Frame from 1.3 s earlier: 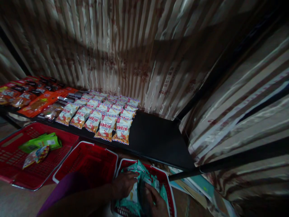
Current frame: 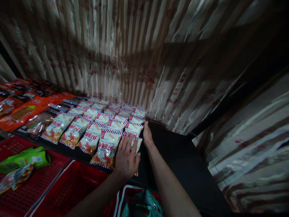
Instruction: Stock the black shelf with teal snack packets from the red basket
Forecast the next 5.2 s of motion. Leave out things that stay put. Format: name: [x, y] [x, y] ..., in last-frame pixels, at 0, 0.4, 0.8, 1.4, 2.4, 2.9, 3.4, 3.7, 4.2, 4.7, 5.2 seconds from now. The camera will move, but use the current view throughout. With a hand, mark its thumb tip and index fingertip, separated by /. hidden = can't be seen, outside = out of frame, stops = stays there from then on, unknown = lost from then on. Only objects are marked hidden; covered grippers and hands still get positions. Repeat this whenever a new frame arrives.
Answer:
left hand: [137, 153]/[138, 139] [138, 153]/[138, 139] [138, 153]/[138, 139] [138, 154]/[137, 139] outside unknown
right hand: [146, 121]/[141, 121] [146, 116]/[146, 114] unknown

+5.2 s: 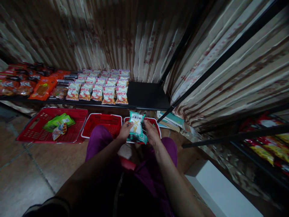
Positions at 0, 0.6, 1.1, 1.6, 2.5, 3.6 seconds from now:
teal snack packet: [136, 127] [137, 125] [139, 121] [135, 125] [139, 131] [135, 125]
left hand: [134, 122]/[134, 123] [135, 121]/[131, 116] [137, 120]/[135, 117] [135, 124]/[135, 121] [136, 119]/[136, 120] [130, 109]/[128, 113]
right hand: [145, 120]/[143, 121] [140, 128]/[143, 124] [139, 129]/[141, 123] [142, 126]/[142, 121] [146, 120]/[145, 121] [141, 133]/[143, 129]

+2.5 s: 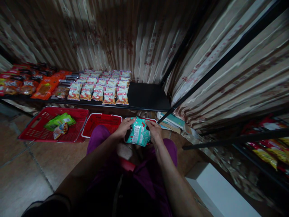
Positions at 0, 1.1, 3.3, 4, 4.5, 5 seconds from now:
teal snack packet: [139, 132] [134, 125] [140, 127] [142, 124] [143, 123] [144, 97]
left hand: [136, 120]/[136, 121] [130, 109]/[128, 114] [133, 123]/[133, 120] [138, 131]/[136, 124] [139, 131]/[139, 123] unknown
right hand: [145, 121]/[145, 122] [140, 133]/[142, 130] [139, 129]/[142, 125] [146, 126]/[147, 123] [146, 125]/[148, 122] [146, 102]/[147, 100]

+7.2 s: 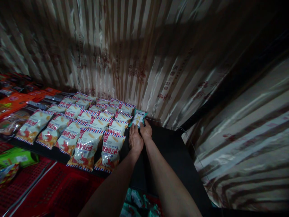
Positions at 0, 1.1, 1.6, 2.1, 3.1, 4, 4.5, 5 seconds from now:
left hand: [137, 133]/[137, 125] [137, 195]/[146, 188] outside outside outside unknown
right hand: [141, 122]/[143, 119] [147, 191]/[143, 178] outside outside unknown

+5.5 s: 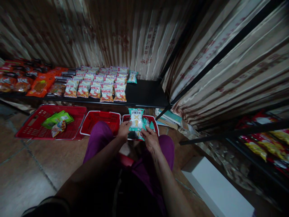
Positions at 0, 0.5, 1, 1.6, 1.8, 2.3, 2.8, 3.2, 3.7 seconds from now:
left hand: [133, 120]/[132, 123] [134, 121]/[132, 117] [134, 112]/[131, 110] [126, 109]/[131, 110] [126, 109]/[130, 109] [127, 109]/[133, 110] [131, 111]/[135, 113] [140, 127]/[139, 122] [139, 128]/[138, 125]
right hand: [141, 129]/[144, 126] [143, 129]/[145, 124] [143, 133]/[138, 126] [139, 136]/[138, 128] [148, 130]/[153, 124] [140, 132]/[143, 132] [141, 132]/[144, 132] [144, 130]/[146, 130] [148, 128]/[147, 125]

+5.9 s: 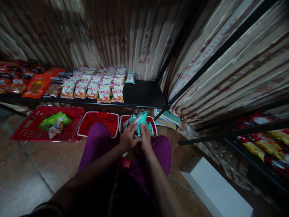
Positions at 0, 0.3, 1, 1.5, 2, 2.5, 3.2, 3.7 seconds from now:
teal snack packet: [140, 122] [142, 123] [138, 125] [137, 122] [136, 112] [136, 96] [134, 83] [132, 80]
left hand: [138, 136]/[137, 125] [138, 139]/[140, 127] [136, 126]/[136, 125] [134, 124]/[133, 122] [133, 113]/[133, 113] [133, 99]/[132, 98] [131, 88]/[130, 84] [129, 86]/[128, 82]

